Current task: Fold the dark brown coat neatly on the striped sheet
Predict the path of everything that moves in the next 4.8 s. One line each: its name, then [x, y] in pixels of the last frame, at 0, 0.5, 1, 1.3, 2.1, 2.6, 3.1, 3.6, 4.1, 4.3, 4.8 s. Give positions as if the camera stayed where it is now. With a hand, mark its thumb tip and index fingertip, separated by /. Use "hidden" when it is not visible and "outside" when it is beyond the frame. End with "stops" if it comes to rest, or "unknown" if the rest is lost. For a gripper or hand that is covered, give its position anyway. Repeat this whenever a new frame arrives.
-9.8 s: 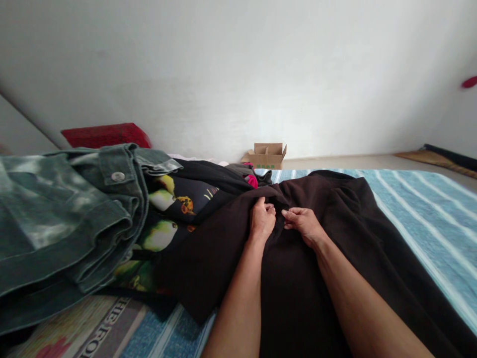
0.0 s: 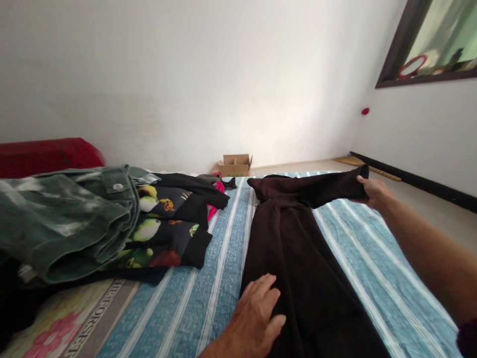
dark brown coat: [294, 261] [294, 244] [293, 230] [290, 227] [292, 226] [292, 226] [293, 228] stops
left hand: [277, 319]/[282, 294] [280, 221]/[272, 211] [285, 224]/[274, 213] [286, 225]/[274, 214] [286, 225]/[275, 216] [287, 228]/[276, 216] [286, 228]/[275, 216] [280, 226]/[276, 216] [286, 225]/[275, 216] stops

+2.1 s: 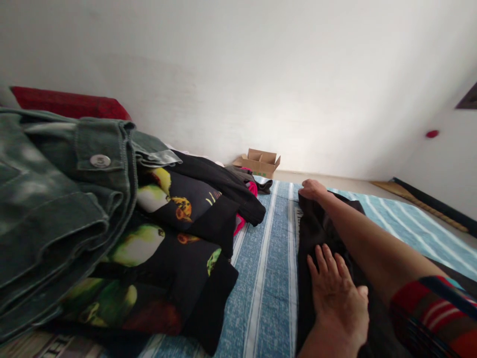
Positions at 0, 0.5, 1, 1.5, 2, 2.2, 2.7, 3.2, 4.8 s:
dark brown coat: [350, 273] [353, 275] [352, 277] [350, 274] [353, 278] [350, 279] [353, 280] [355, 281] [336, 292]
left hand: [369, 287]/[337, 256] [366, 289]/[337, 255] [365, 290]/[338, 256] [354, 282]/[337, 256] [369, 287]/[337, 256] [365, 284]/[336, 254] [366, 285]/[335, 254] [363, 279]/[334, 251] [311, 208]/[309, 202]
right hand: [302, 193]/[302, 191] [297, 194]/[304, 195] [302, 188]/[302, 190] [298, 193]/[300, 193] [303, 195]/[306, 197] [304, 198]/[306, 197] [307, 197]/[309, 194] [297, 205]/[297, 205] unknown

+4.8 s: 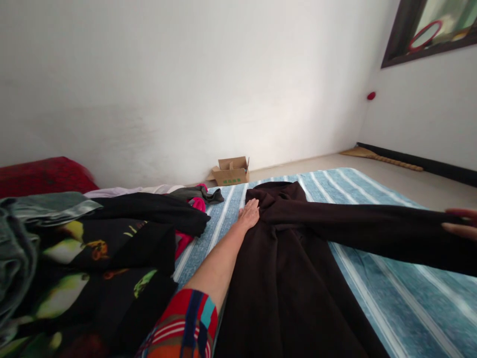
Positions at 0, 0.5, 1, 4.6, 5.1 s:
dark brown coat: [291, 273] [292, 289] [291, 292] [286, 270] [289, 272]
left hand: [258, 207]/[259, 201] [264, 212]/[262, 206] [267, 251]/[263, 237] [268, 198]/[266, 203] [264, 197]/[262, 198]

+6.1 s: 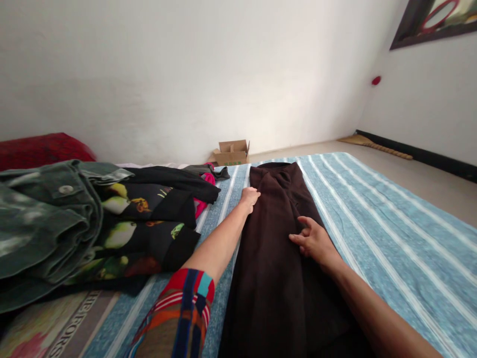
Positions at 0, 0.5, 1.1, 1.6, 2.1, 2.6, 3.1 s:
dark brown coat: [279, 249] [283, 260] [287, 269] [288, 272] [288, 274] [282, 262] [286, 251]
left hand: [261, 186]/[259, 187] [268, 230]/[262, 224] [264, 239]/[262, 229] [260, 239]/[260, 233] [260, 260]/[260, 251] [256, 286]/[254, 273] [280, 223]/[277, 216]
right hand: [289, 235]/[295, 221] [288, 237]/[300, 241] [290, 231]/[298, 236] [290, 235]/[300, 237] [290, 235]/[301, 238] [288, 236]/[296, 239] [285, 234]/[291, 236]

